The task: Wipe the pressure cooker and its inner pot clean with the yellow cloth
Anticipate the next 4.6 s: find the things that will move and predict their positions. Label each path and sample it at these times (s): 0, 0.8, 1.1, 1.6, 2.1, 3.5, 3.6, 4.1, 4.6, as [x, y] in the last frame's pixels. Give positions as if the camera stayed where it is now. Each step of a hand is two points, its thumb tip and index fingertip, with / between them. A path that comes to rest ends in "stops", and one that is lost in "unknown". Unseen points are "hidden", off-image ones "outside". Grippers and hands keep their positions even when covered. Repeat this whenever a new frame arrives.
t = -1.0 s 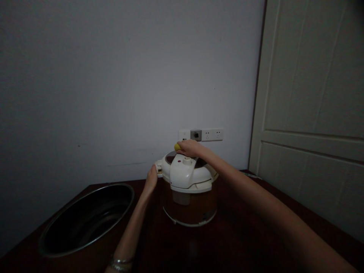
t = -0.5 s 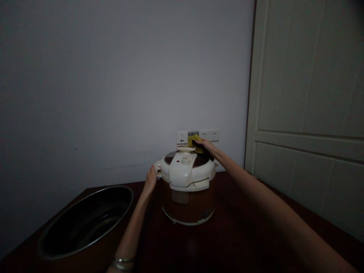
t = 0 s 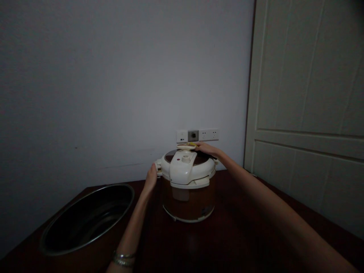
yellow cloth with black backing: [193, 145] [199, 164] [239, 176] [200, 183] [197, 183] [218, 173] [217, 176] [211, 187] [186, 193]
right hand: [194, 151]/[188, 150] [200, 168]/[195, 168] [240, 177]/[233, 175] [202, 194]/[192, 184] [201, 194]/[191, 188] [217, 177]/[213, 171] [215, 182]/[212, 172] [211, 201]/[210, 186] [187, 205]/[176, 195]

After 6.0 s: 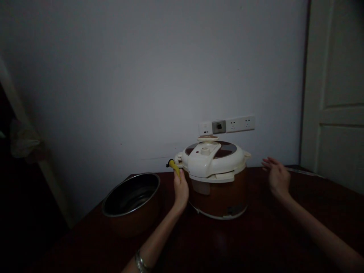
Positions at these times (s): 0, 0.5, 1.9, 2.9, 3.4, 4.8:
yellow cloth with black backing: [175, 168] [183, 167] [239, 204] [256, 173] hidden hidden
left hand: [184, 169]/[183, 165] [186, 173]/[189, 166] [242, 224]/[247, 206] [195, 171]/[199, 167] [189, 168]/[196, 168] [216, 216]/[219, 210]
right hand: [269, 165]/[264, 158] [247, 180]/[240, 179] [248, 175]/[244, 173] [254, 171]/[256, 169] unknown

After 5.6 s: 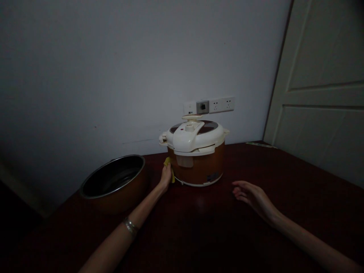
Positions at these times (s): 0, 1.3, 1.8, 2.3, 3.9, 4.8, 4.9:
yellow cloth with black backing: hidden [184, 184] [211, 188] [234, 175] hidden [221, 169] [219, 167]
right hand: [239, 183]/[234, 184] [235, 186]/[231, 187] [236, 187]/[232, 187] [239, 183]/[234, 166] unknown

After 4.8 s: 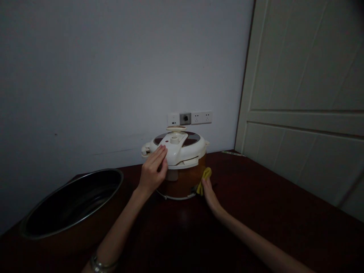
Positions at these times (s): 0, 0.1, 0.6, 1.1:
yellow cloth with black backing: [204, 180] [202, 178] [203, 182] [197, 182]
right hand: [204, 179]/[206, 168] [202, 181]/[206, 171] [203, 180]/[205, 173] [201, 192]/[191, 187]

